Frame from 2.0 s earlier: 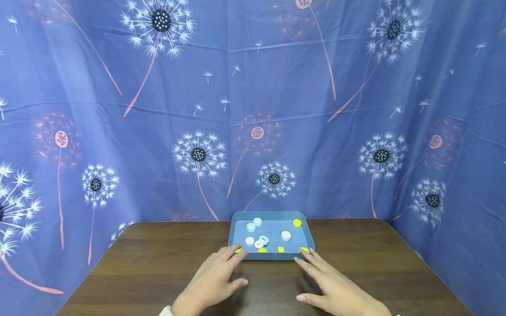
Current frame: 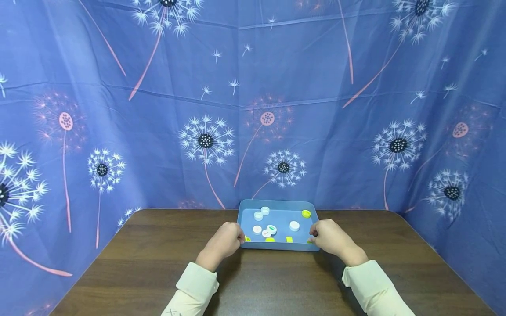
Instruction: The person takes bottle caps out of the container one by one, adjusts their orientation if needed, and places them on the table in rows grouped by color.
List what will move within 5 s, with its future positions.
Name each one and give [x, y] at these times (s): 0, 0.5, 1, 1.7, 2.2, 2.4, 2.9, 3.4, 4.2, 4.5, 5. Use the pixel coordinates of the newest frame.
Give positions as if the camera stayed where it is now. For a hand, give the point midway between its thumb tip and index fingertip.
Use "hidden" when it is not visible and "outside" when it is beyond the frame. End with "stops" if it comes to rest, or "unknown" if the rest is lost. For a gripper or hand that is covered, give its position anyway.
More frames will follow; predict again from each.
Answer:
yellow bottle cap: hidden hidden hidden [308, 239] [309, 226] [300, 222] [265, 251] [257, 267] stops
right hand: [315, 242] [312, 244] [312, 244] [312, 242] [311, 229] [302, 226] [267, 257] [259, 274] [259, 272] [260, 262] [278, 235]

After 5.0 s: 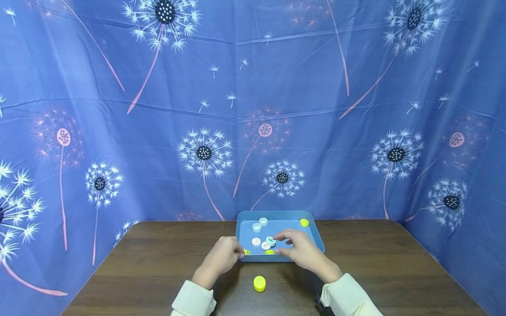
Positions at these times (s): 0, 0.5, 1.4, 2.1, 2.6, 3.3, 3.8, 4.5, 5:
yellow bottle cap: [289, 251] [289, 251] [287, 251] [287, 252] [288, 252] [288, 254] [288, 254] [287, 251] [278, 275]
right hand: [278, 248] [291, 243] [290, 253] [294, 250] [290, 254] [293, 256] [291, 255] [286, 254] [279, 282]

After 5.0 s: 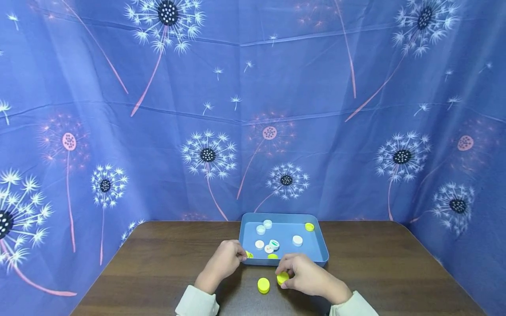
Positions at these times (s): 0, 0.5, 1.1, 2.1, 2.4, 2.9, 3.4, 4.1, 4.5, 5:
right hand: [283, 285] [283, 296] [284, 286] [292, 261] [295, 258] [300, 254] [303, 247] [300, 248] [301, 250] [296, 248]

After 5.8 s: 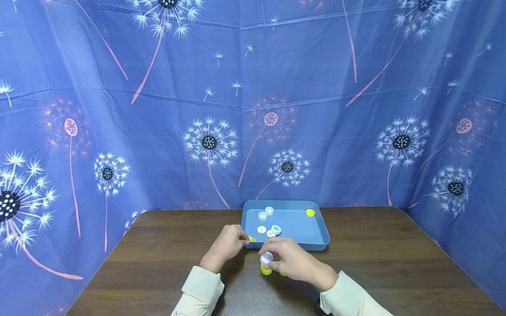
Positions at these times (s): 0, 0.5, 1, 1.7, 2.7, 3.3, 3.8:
plain white bottle cap: [266, 258] [265, 280] [268, 283] stops
right hand: [266, 264] [265, 288] [269, 293] [266, 294] [266, 240] [275, 239] [275, 244]

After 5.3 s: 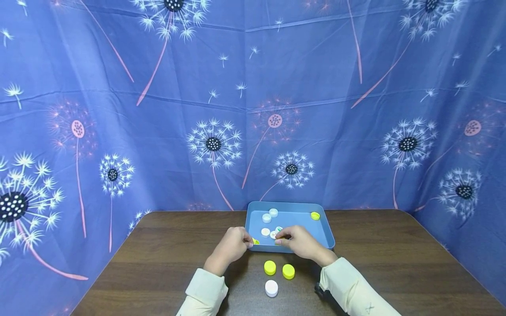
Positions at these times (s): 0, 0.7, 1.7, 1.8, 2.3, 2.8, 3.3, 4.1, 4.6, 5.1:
yellow bottle cap: hidden [289, 245] [305, 269] stops
right hand: [280, 244] [289, 248] [305, 275] [307, 276] [307, 277] [305, 274] [294, 240] [281, 224] [280, 234] [285, 235]

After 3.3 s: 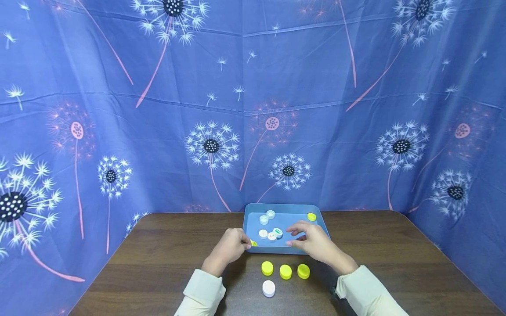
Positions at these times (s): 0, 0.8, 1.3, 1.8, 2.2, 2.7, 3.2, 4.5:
white cap with green label: [277, 233] [277, 233] [276, 232] [279, 232] [280, 228] [279, 230] [283, 254] [285, 291]
right hand: [290, 240] [278, 225] [277, 235] [282, 236] [283, 231] [282, 234] [286, 259] [289, 299]

